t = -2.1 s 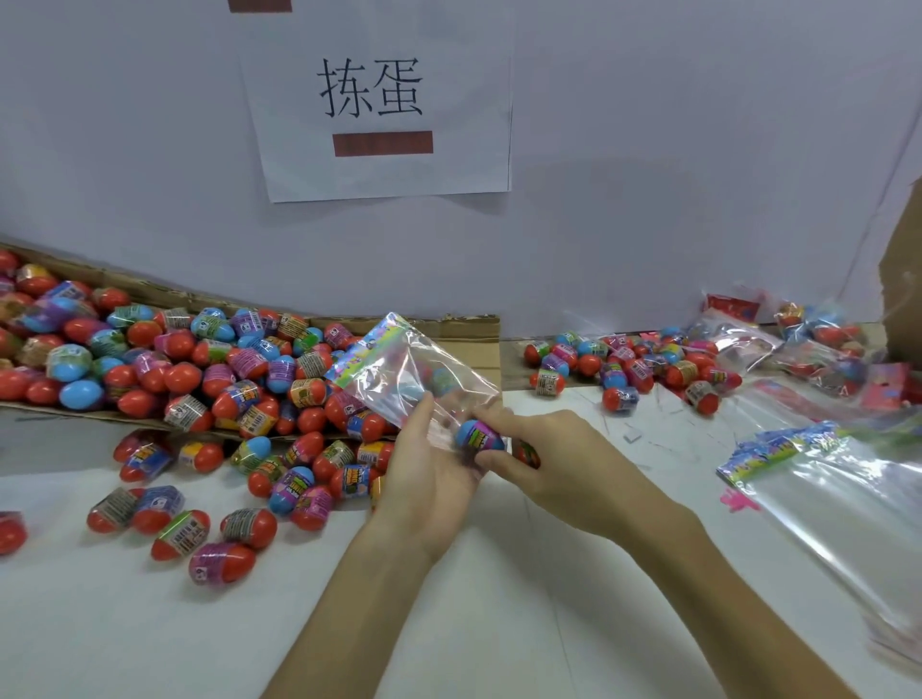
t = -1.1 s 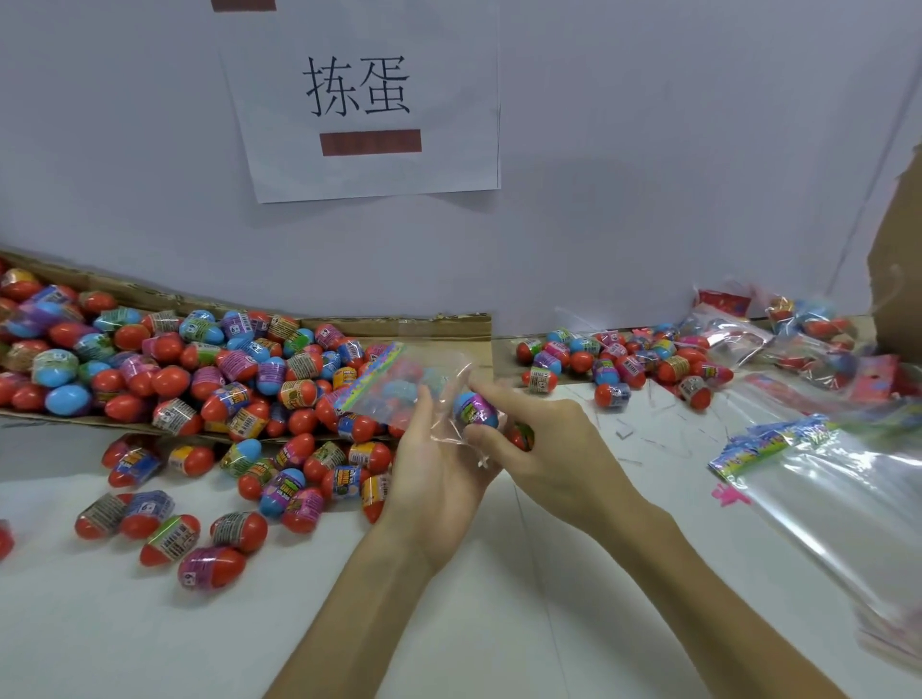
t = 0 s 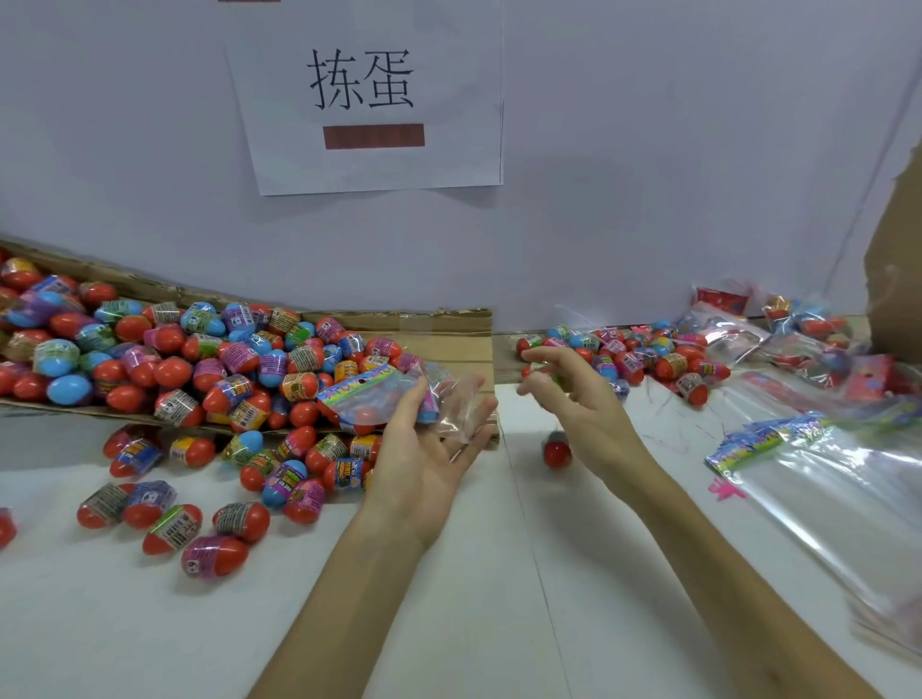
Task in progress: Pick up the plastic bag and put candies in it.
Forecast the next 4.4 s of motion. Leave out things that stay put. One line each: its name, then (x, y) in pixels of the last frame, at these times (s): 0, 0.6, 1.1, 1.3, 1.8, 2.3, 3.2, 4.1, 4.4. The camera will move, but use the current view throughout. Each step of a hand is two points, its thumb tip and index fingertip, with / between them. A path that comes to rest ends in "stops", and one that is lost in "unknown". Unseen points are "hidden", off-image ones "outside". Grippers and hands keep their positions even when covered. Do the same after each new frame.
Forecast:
clear plastic bag with colorful header: (403, 401) (404, 401) (406, 400) (402, 400) (424, 380) (420, 393) (404, 397) stops
blue candy egg with purple label: (425, 405) (430, 401) (433, 398) (441, 400) (437, 397) (410, 394) (404, 402) (400, 404) (396, 406)
red candy egg with dark green label: (556, 451) (556, 451) (556, 451) (556, 451) (556, 451) (556, 451) (448, 419) (439, 416) (439, 416)
red candy egg with gray label: hidden (539, 382) (492, 384) (487, 403) (470, 384) (445, 377) (429, 381) stops
red candy egg with blue label: (612, 391) (612, 391) (612, 391) (612, 391) (612, 391) (612, 391) (612, 391) (614, 391) (515, 373)
left hand: (431, 376)/(462, 377) (431, 373)/(467, 378) (435, 372)/(472, 376) (442, 374)/(478, 378) (472, 384)/(516, 391) (458, 378)/(488, 383) (444, 383)/(480, 388) (441, 378)/(470, 385) (437, 375)/(471, 383)
right hand: (531, 373)/(520, 356) (539, 371)/(537, 354) (495, 397)/(502, 359) (481, 418)/(495, 391) (495, 408)/(494, 393) (534, 384)/(530, 381) (498, 427)/(449, 401) (600, 399)/(595, 380) (520, 379)/(528, 357)

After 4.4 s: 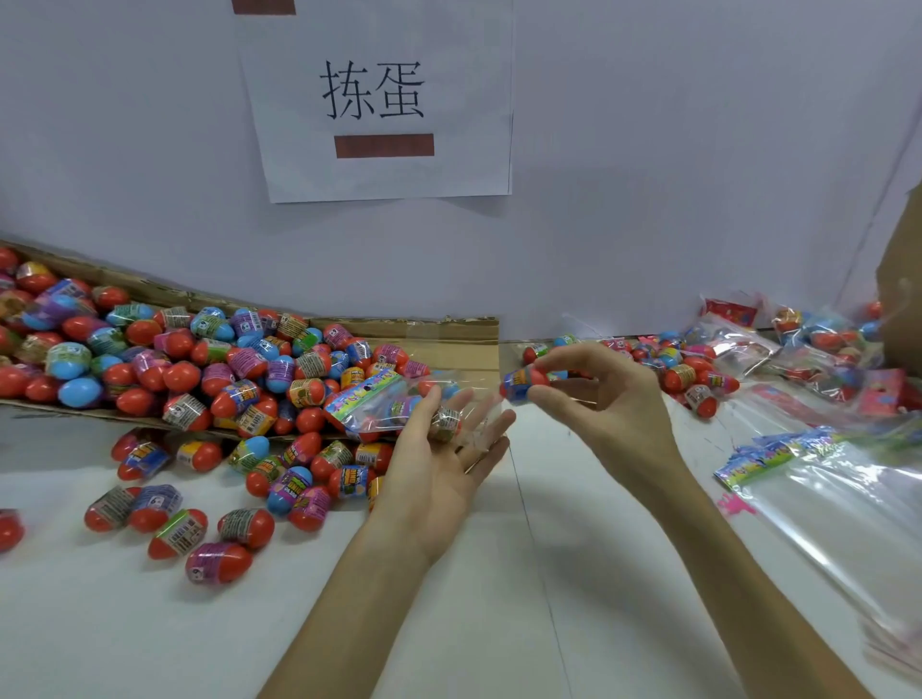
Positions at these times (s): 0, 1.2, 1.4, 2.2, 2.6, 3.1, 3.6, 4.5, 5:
clear plastic bag with colorful header: (413, 409) (413, 404) (419, 400) (540, 392) (542, 404) (536, 427) (520, 430) (497, 432) (499, 436)
blue candy egg with purple label: (402, 414) (399, 414) (400, 413) (556, 403) (551, 419) (552, 447) (534, 460) (512, 454) (516, 464)
red candy egg with dark green label: (445, 425) (447, 411) (448, 400) (520, 400) (514, 424) (513, 443) (503, 468) (478, 462) (485, 475)
red candy egg with gray label: (429, 389) (429, 376) (421, 370) (574, 356) (557, 371) (553, 401) (538, 422) (521, 426) (523, 428)
red candy egg with blue label: (523, 383) hidden hidden (539, 351) (525, 375) (520, 405) (505, 412) (486, 425) (478, 421)
left hand: (444, 384)/(477, 392) (435, 377)/(485, 378) (434, 377)/(490, 376) (470, 373)/(508, 369) (542, 466)/(539, 426) (548, 426)/(543, 405) (522, 434)/(520, 410) (472, 390)/(498, 388) (508, 409)/(502, 396)
right hand: (527, 389)/(536, 367) (498, 390)/(533, 421) (463, 417)/(478, 449) (603, 357)/(600, 361) (578, 353)/(577, 371) (555, 370)/(570, 373) (529, 383)/(542, 376) (504, 396)/(518, 398) (513, 392)/(514, 397)

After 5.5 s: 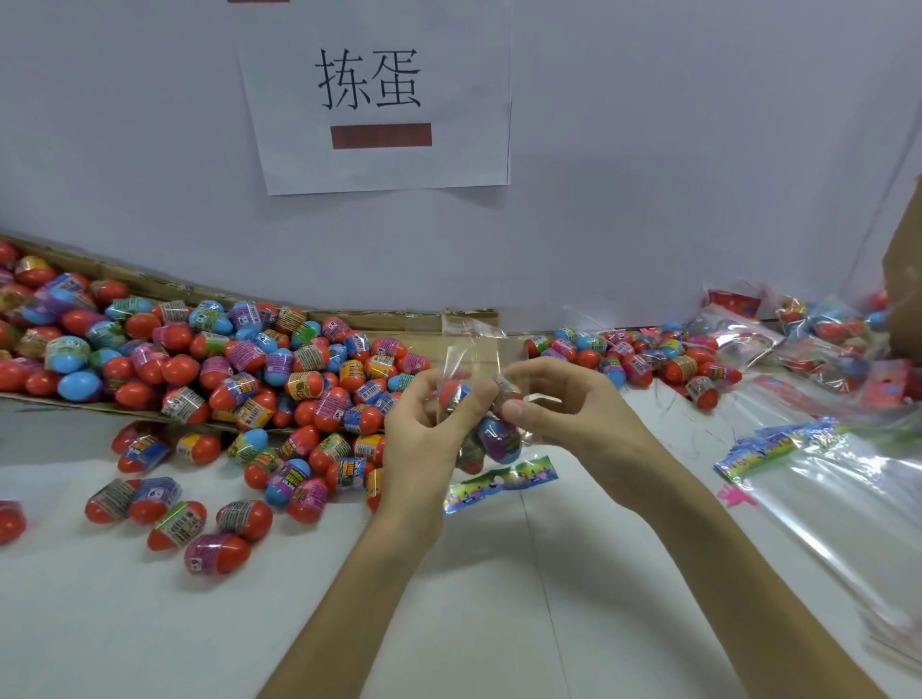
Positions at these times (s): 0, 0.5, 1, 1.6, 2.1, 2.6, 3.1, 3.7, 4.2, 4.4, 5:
clear plastic bag with colorful header: (483, 415) (505, 407) (493, 426) (487, 425) (454, 410) (439, 409) (450, 410) (488, 436) (498, 444) (500, 453) (524, 490)
blue candy egg with purple label: (498, 438) (519, 436) (505, 452) (498, 454) (472, 437) (464, 426) (474, 426) (507, 461) (517, 470) (520, 476) (534, 510)
red candy egg with dark green label: (468, 454) (480, 439) (471, 457) (462, 456) (442, 449) (434, 446) (445, 448) (472, 471) (480, 481) (484, 487) (505, 516)
red candy egg with gray label: (507, 401) (526, 384) (515, 416) (512, 416) (473, 393) (456, 388) (466, 386) (513, 423) (521, 428) (525, 434) (541, 469)
red candy egg with blue label: (458, 398) (482, 390) (467, 407) (470, 410) (433, 409) (421, 405) (427, 406) (469, 432) (478, 438) (483, 442) hidden
left hand: (488, 380)/(476, 368) (510, 410)/(499, 369) (493, 388)/(492, 387) (449, 376)/(476, 366) (401, 363)/(429, 366) (390, 364)/(418, 366) (390, 365)/(427, 363) (438, 374)/(468, 377) (430, 375)/(463, 376) (439, 381)/(472, 381) (500, 402)/(522, 388)
right hand: (499, 403)/(496, 380) (518, 378)/(518, 373) (513, 377)/(515, 390) (525, 362)/(517, 377) (488, 408)/(497, 413) (501, 388)/(497, 386) (508, 394)/(498, 392) (527, 376)/(524, 376) (534, 366)/(531, 378) (534, 370)/(550, 367) (506, 396)/(496, 384)

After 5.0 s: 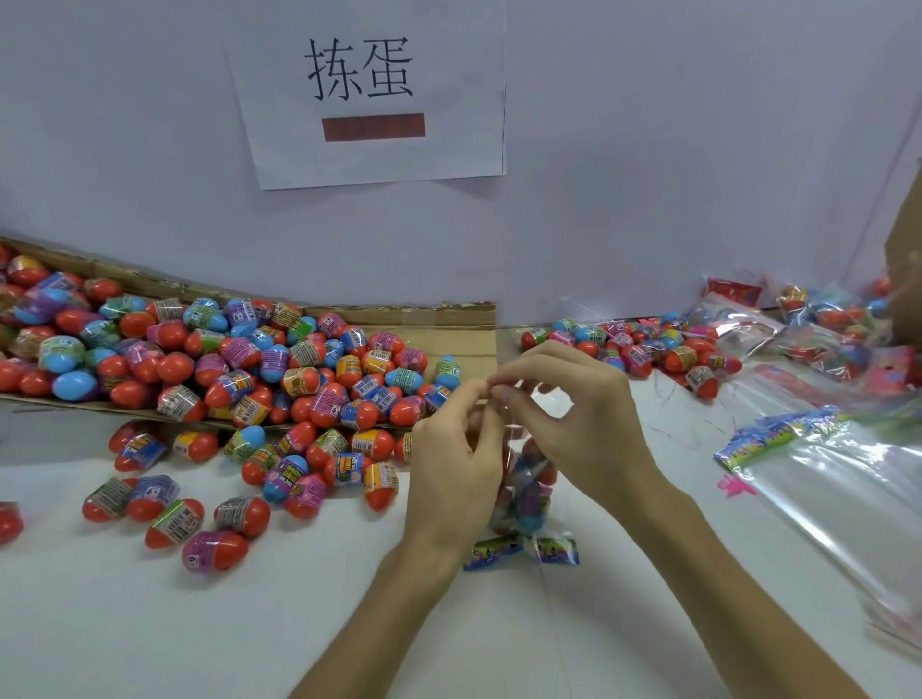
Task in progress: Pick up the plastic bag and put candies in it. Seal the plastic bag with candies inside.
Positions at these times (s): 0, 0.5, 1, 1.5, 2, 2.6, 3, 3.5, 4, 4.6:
clear plastic bag with colorful header: (521, 483) (526, 492) (526, 493) (504, 480) (484, 465) (486, 467) (489, 467) (488, 468) (490, 456) (491, 433)
blue candy egg with purple label: (532, 503) (536, 511) (534, 512) (517, 494) (495, 480) (498, 483) (499, 482) (500, 484) (506, 464) (508, 442)
red candy egg with dark green label: (503, 509) (507, 516) (495, 509) (484, 501) (476, 501) (467, 500) (469, 498) (468, 497) (472, 473) (473, 450)
red candy egg with gray label: (539, 461) (541, 472) (542, 473) (531, 454) (500, 436) (506, 440) (508, 440) (509, 441) (511, 425) (513, 400)
red candy egg with blue label: hidden hidden hidden (494, 455) (468, 446) (472, 446) (473, 447) (474, 448) (471, 432) (477, 410)
thin clear adhesive backing strip: hidden hidden (508, 389) (570, 360) (611, 392) (661, 342) (622, 294) hidden hidden hidden
left hand: (496, 395)/(518, 381) (503, 403)/(515, 389) (505, 402)/(515, 391) (469, 386)/(490, 388) (431, 380)/(453, 385) (435, 381)/(456, 384) (439, 381)/(461, 384) (440, 379)/(460, 382) (436, 367)/(452, 370) (459, 375)/(475, 370)
right hand: (502, 388)/(492, 377) (506, 392)/(497, 385) (513, 380)/(514, 385) (604, 333)/(590, 343) (639, 385)/(614, 375) (660, 329)/(649, 382) (722, 299)/(648, 300) (654, 336)/(626, 338) (521, 394)/(516, 403) (521, 377)/(508, 371)

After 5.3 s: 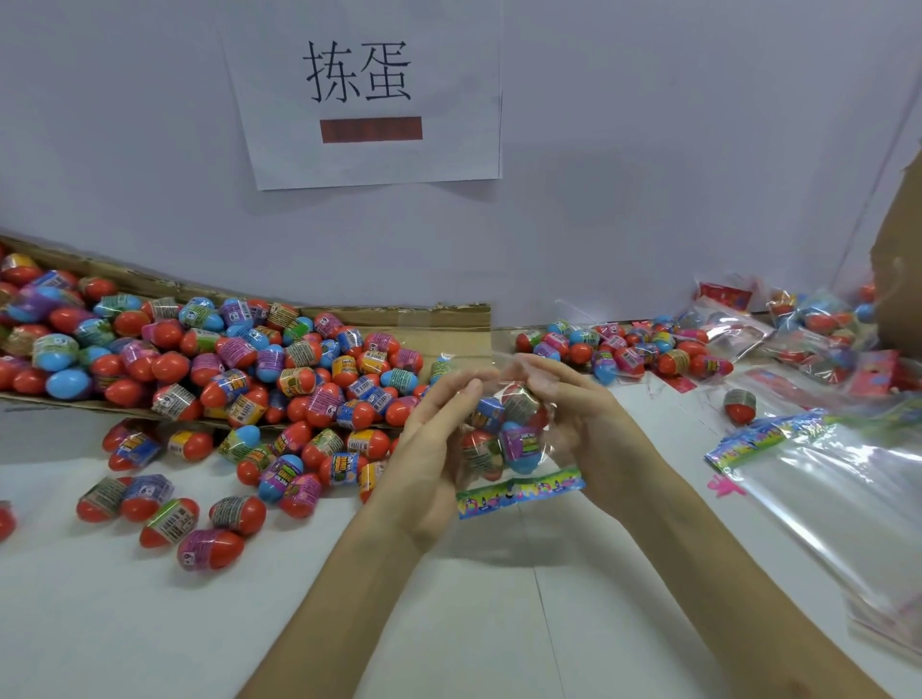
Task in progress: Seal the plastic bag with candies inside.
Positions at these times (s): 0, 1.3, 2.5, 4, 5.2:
clear plastic bag with colorful header: (509, 438) (548, 456) (522, 424) (506, 422) (518, 434)
blue candy egg with purple label: (520, 447) (568, 457) (537, 415) (508, 416) (518, 415)
red candy egg with dark green label: (483, 454) (527, 470) (512, 445) (516, 444) (538, 444)
red candy egg with gray label: (524, 408) (577, 423) hidden (481, 396) hidden
red candy egg with blue label: (487, 415) hidden hidden (477, 446) (499, 457)
left hand: (484, 381)/(501, 367) (507, 408)/(527, 423) (465, 363)/(482, 421) (464, 376)/(482, 373) (491, 398)/(497, 398)
right hand: (524, 384)/(503, 366) (565, 382)/(564, 398) (535, 366)/(529, 385) (535, 361)/(534, 362) (532, 364)/(525, 361)

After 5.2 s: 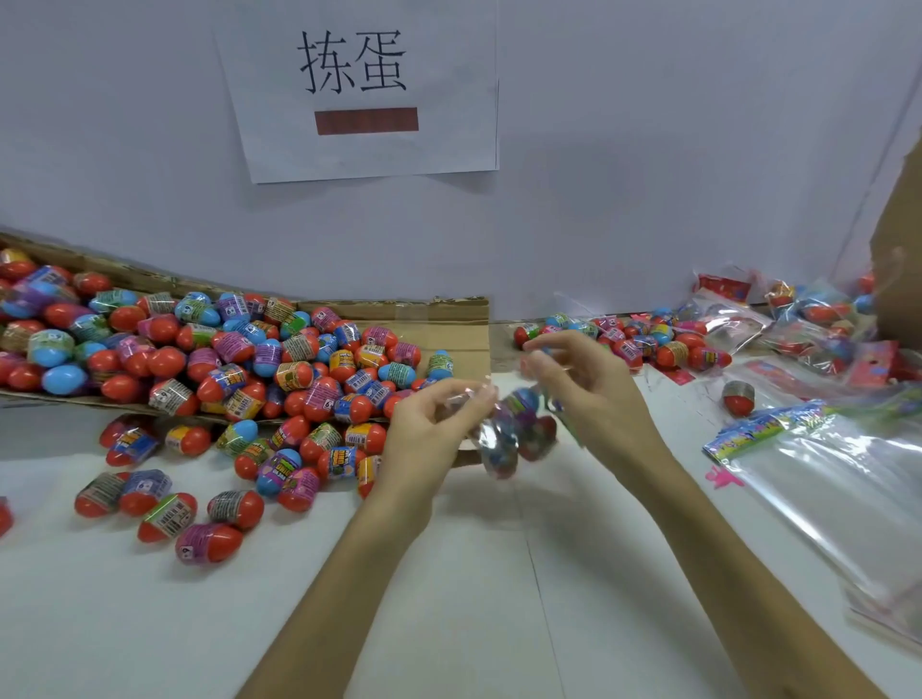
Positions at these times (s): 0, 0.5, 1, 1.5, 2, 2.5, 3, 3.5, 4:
clear plastic bag with colorful header: (516, 427) (493, 387) (485, 399) (495, 412) (482, 417) (482, 427) (486, 433) (486, 437) (482, 440)
blue candy egg with purple label: (516, 408) (483, 375) (482, 404) (494, 425) (476, 433) (469, 442) (469, 449) (477, 453) (472, 459)
red candy egg with dark green label: (536, 437) (508, 364) (472, 429) (498, 389) (476, 394) (479, 410) (481, 414) stops
red candy egg with gray label: hidden (523, 403) (511, 409) (526, 438) (508, 442) (502, 446) (497, 453) (504, 464) (502, 469)
red candy egg with blue label: (497, 450) (500, 410) (514, 407) (528, 405) (511, 409) (506, 407) (511, 415) (511, 428) (508, 434)
left hand: (489, 391)/(495, 392) (479, 391)/(487, 375) (479, 381)/(477, 368) (480, 396)/(474, 370) (448, 375)/(470, 370) (468, 380)/(479, 386) (479, 381)/(487, 383) (477, 377)/(486, 384) (466, 373)/(472, 377)
right hand: (529, 357)/(523, 354) (527, 367)/(528, 358) (514, 380)/(520, 382) (522, 377)/(522, 373) (507, 386)/(508, 383) (509, 380)/(503, 378) (523, 395)/(522, 406) (503, 390)/(501, 396) (494, 402)/(495, 401)

